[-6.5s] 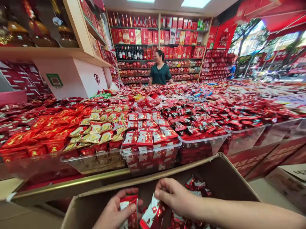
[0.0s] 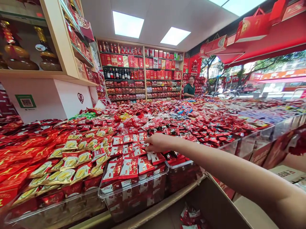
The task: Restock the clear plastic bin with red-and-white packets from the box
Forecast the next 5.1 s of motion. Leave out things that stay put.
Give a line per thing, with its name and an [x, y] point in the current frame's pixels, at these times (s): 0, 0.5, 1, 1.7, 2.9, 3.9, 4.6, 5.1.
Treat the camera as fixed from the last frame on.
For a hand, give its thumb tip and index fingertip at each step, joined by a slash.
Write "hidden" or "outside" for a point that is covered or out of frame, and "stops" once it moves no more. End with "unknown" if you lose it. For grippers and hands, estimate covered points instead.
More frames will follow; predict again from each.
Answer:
red-and-white candy packet: [155, 157] [159, 158] [155, 159] [156, 160] [152, 163] [147, 151] [156, 159] [158, 159]
right hand: [148, 150]/[148, 148] [155, 152]/[153, 152] [159, 162]/[161, 161] [161, 161]/[161, 162] [151, 170]/[149, 164] [153, 153]/[153, 155] [159, 158]/[160, 162] [157, 152]/[159, 155]

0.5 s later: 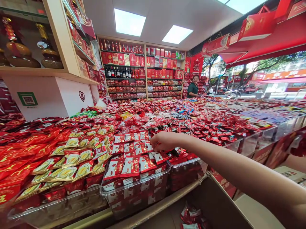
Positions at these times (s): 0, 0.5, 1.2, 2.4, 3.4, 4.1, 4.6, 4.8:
red-and-white candy packet: [160, 157] [156, 158] [157, 159] [153, 162] [148, 150] [157, 158] stops
right hand: [156, 151]/[154, 150] [160, 160]/[163, 160] [162, 159]/[162, 161] [152, 169]/[150, 163] [155, 151]/[154, 153] [160, 157]/[161, 160] [158, 151]/[160, 154] [154, 153]/[154, 155]

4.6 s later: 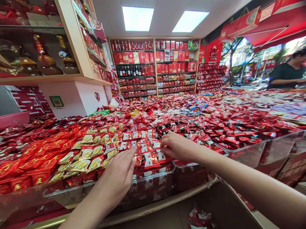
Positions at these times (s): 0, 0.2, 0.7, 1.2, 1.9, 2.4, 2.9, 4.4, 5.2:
red-and-white candy packet: [163, 156] [163, 158] hidden hidden hidden hidden [152, 163] stops
left hand: [136, 162]/[138, 149] [132, 167]/[136, 157] [129, 165]/[135, 159] [123, 167]/[131, 160] [122, 165]/[133, 161] [136, 183]/[137, 163] [138, 183]/[135, 161] outside outside
right hand: [162, 150]/[164, 153] [158, 152]/[159, 154] [139, 167]/[138, 160] [141, 166]/[136, 163] [140, 168]/[140, 163] [140, 157]/[137, 158] [129, 149]/[123, 153] outside outside

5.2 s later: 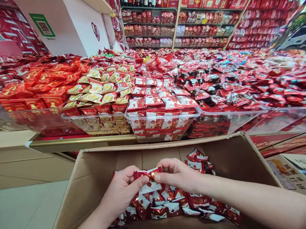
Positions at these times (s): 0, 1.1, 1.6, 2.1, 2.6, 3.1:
red-and-white candy packet: [149, 180] [159, 67] [163, 81] hidden hidden hidden
red-and-white candy packet: hidden hidden hidden hidden [133, 181] [151, 178]
right hand: [154, 182]/[159, 179] [166, 64]/[171, 63] [157, 75]/[160, 76] [153, 82]/[153, 85] [169, 188]/[167, 183] [155, 168]/[158, 177]

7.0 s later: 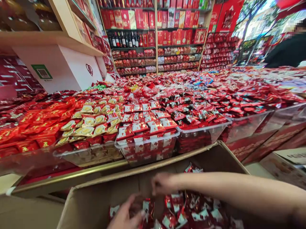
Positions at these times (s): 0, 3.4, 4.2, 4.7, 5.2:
right hand: [149, 193]/[152, 192] [142, 122]/[140, 126] [139, 127]/[141, 129] [138, 117]/[135, 121] [134, 116]/[133, 119]

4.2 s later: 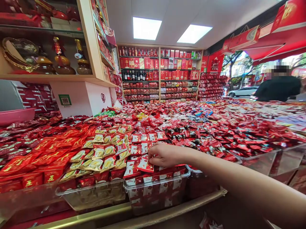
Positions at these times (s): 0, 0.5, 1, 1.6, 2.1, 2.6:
right hand: [151, 161]/[152, 162] [150, 149]/[146, 152] [145, 146]/[142, 149] [139, 139]/[138, 140] [143, 142]/[137, 143] [149, 141]/[146, 143]

